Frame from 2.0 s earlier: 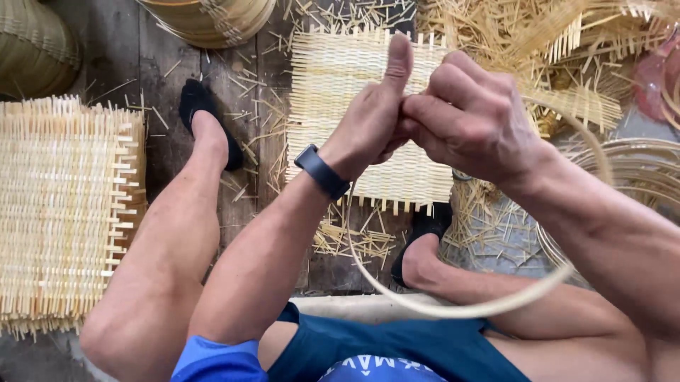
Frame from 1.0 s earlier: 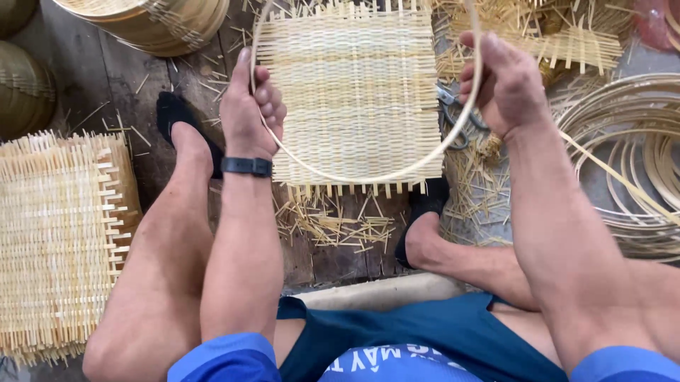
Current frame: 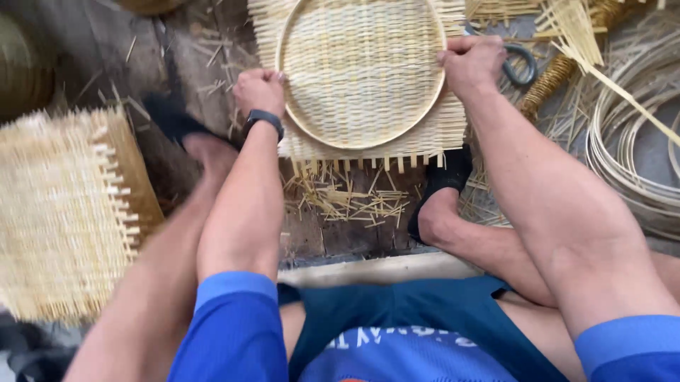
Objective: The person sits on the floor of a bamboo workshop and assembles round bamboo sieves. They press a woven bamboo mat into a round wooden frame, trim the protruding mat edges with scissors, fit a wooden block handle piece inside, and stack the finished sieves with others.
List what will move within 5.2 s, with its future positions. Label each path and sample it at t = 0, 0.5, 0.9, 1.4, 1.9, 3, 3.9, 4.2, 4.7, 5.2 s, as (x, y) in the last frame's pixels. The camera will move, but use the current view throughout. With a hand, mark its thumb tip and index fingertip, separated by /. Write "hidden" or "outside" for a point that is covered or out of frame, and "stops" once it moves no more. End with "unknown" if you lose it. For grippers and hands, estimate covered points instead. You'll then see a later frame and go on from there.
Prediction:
thin bamboo hoop: (361, 64) (368, 63) (370, 68) (362, 61) (376, 68) (374, 65) (361, 85) (362, 89) (365, 52) (351, 55)
woven bamboo mat: (361, 66) (361, 66) (361, 66) (345, 35) (364, 45) (373, 50) (356, 79) (358, 86) (365, 52) (351, 55)
right hand: (440, 51)/(446, 39) (446, 50)/(453, 38) (448, 54)/(455, 46) (333, 138)/(333, 76) (333, 144)/(332, 99) outside outside/(335, 1) outside/(348, 11) outside (453, 70)/(459, 60)

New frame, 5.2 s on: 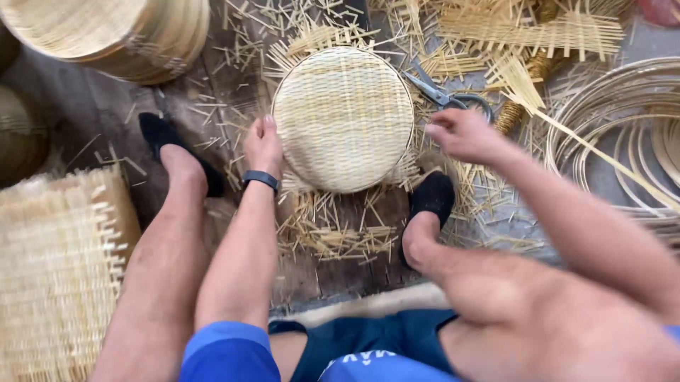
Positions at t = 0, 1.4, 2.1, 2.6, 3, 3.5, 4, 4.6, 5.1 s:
thin bamboo hoop: (342, 119) (347, 141) (342, 165) (346, 156) (350, 153) (354, 150) (347, 149) (347, 147) (347, 153)
woven bamboo mat: (342, 119) (351, 145) (342, 168) (346, 160) (350, 153) (352, 151) (347, 150) (347, 149) (347, 155)
round dark wooden mold: hidden (347, 129) (344, 155) (347, 148) (351, 144) (357, 141) (351, 139) stops
large metal scissors: (446, 100) (464, 121) (459, 128) (399, 101) (447, 129) (430, 113) (427, 120) (415, 119) (422, 116)
left hand: (269, 118)/(265, 117) (374, 169)/(334, 94) (365, 118)/(344, 94) (356, 149)/(351, 114) (375, 116)/(307, 123) (385, 124)/(321, 109) (384, 126)/(322, 108) (385, 127)/(322, 112) (386, 145)/(333, 108)
right hand: (428, 132)/(434, 121) (475, 124)/(487, 111) (444, 154)/(453, 157) (399, 129)/(420, 137) (454, 141)/(469, 121) (434, 128)/(462, 107) (433, 141)/(457, 122) (427, 132)/(446, 127) (444, 118)/(461, 120)

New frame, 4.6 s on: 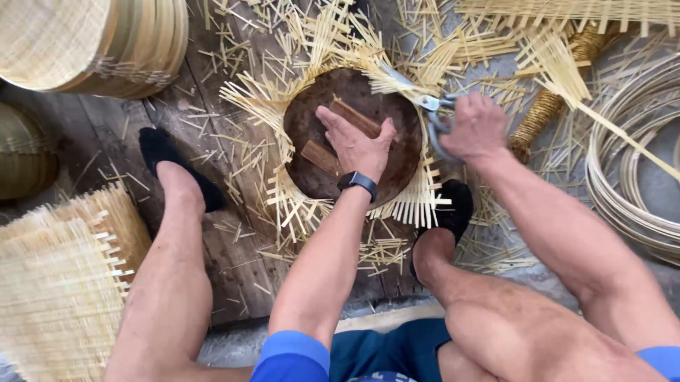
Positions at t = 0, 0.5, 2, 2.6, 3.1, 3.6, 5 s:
thin bamboo hoop: (353, 138) (353, 144) (350, 145) (350, 142) (347, 146) (348, 151) (343, 153)
woven bamboo mat: (353, 140) (353, 146) (346, 145) (347, 142) (345, 144) (346, 149) (343, 151)
round dark wooden mold: (353, 138) (353, 144) (350, 145) (350, 142) (347, 146) (348, 151) (343, 153)
large metal scissors: (429, 104) (438, 97) (425, 87) (418, 89) (411, 86) (424, 102) (423, 97)
left hand: (389, 122)/(318, 110) (391, 143)/(329, 105) (363, 176)/(376, 126) (355, 182)/(382, 143) (359, 116)/(295, 147) (377, 135)/(303, 129) (375, 177)/(344, 114)
right hand: (441, 122)/(464, 115) (462, 102)/(483, 104) (432, 95)/(462, 82) (466, 49)/(470, 47) (420, 90)/(437, 84) (442, 101)/(452, 88) (448, 96)/(461, 95)

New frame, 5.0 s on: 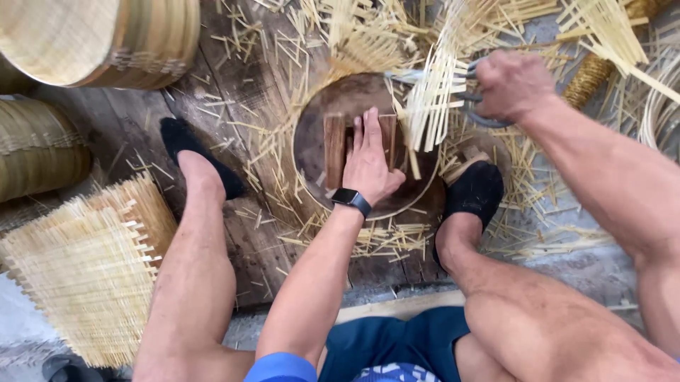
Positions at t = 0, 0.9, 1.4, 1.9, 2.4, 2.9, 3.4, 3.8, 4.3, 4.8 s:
thin bamboo hoop: (367, 145) (363, 142) (363, 147) (368, 149) (379, 152) (378, 152) (376, 147) (382, 143) (381, 106) (378, 105)
round dark wooden mold: (367, 145) (363, 145) (363, 148) (368, 146) (384, 140) (379, 149) (371, 149) (372, 150) (377, 115) (375, 114)
large metal scissors: (452, 83) (465, 73) (435, 75) (474, 62) (520, 47) stops
left hand: (400, 170)/(366, 105) (378, 182)/(392, 132) (375, 195)/(399, 154) (388, 154)/(389, 136) (390, 84)/(383, 82) (396, 85)/(385, 79) (316, 122)/(308, 119) (321, 172)/(319, 178) (379, 182)/(373, 183) (339, 169)/(337, 174)
right hand: (483, 79)/(497, 77) (471, 77)/(502, 66) (478, 79)/(483, 75) (574, 43)/(592, 19) (434, 127)/(439, 119) (442, 122)/(449, 124) (443, 143)/(450, 140) (448, 140)/(454, 143) (452, 132)/(455, 132) (418, 130)/(434, 98)

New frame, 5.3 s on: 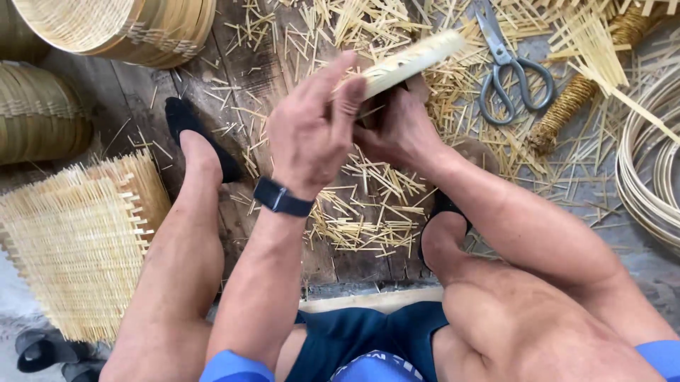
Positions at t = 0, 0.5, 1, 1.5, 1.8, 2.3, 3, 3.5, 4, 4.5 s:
thin bamboo hoop: (391, 72) (380, 65) (274, 68) (361, 103) (364, 97) (106, 10) (108, 14) (123, 28) stops
woven bamboo mat: (391, 72) (382, 63) (274, 68) (361, 103) (364, 97) (106, 10) (108, 14) (123, 28) stops
round dark wooden mold: (382, 98) (392, 109) (392, 112) (349, 120) (349, 120) (349, 120) (349, 120) (349, 120) (349, 120) hidden
woven bamboo mat: (72, 250) (72, 250) (72, 250) (72, 250) (72, 250) (72, 250) (72, 250) (79, 263) (54, 135) (359, 98)
left hand: (346, 85)/(338, 54) (357, 65)/(349, 43) (144, 25)/(161, 83) (293, 58)/(274, 52) (405, 171)/(414, 141) (134, 44)/(147, 24) (137, 55)/(103, 22) (163, 235)/(133, 237) (179, 194)/(156, 137) (352, 140)/(319, 108)
right hand: (341, 120)/(357, 103) (382, 150)/(377, 126) (394, 196)/(395, 163) (428, 186)/(430, 182) (429, 180)/(438, 183) (436, 181)/(440, 180) (436, 179)/(439, 177) (429, 175)/(433, 174) (456, 130)/(445, 138) (448, 109)/(448, 95)

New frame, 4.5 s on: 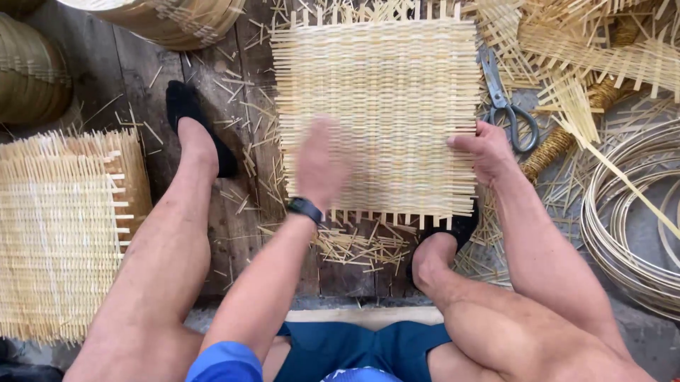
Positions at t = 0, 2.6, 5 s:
thin bamboo hoop: hidden outside (527, 77)
left hand: (354, 155)/(326, 119) (380, 184)/(381, 144) (347, 48)/(377, 47)
right hand: (448, 140)/(447, 127) outside unknown

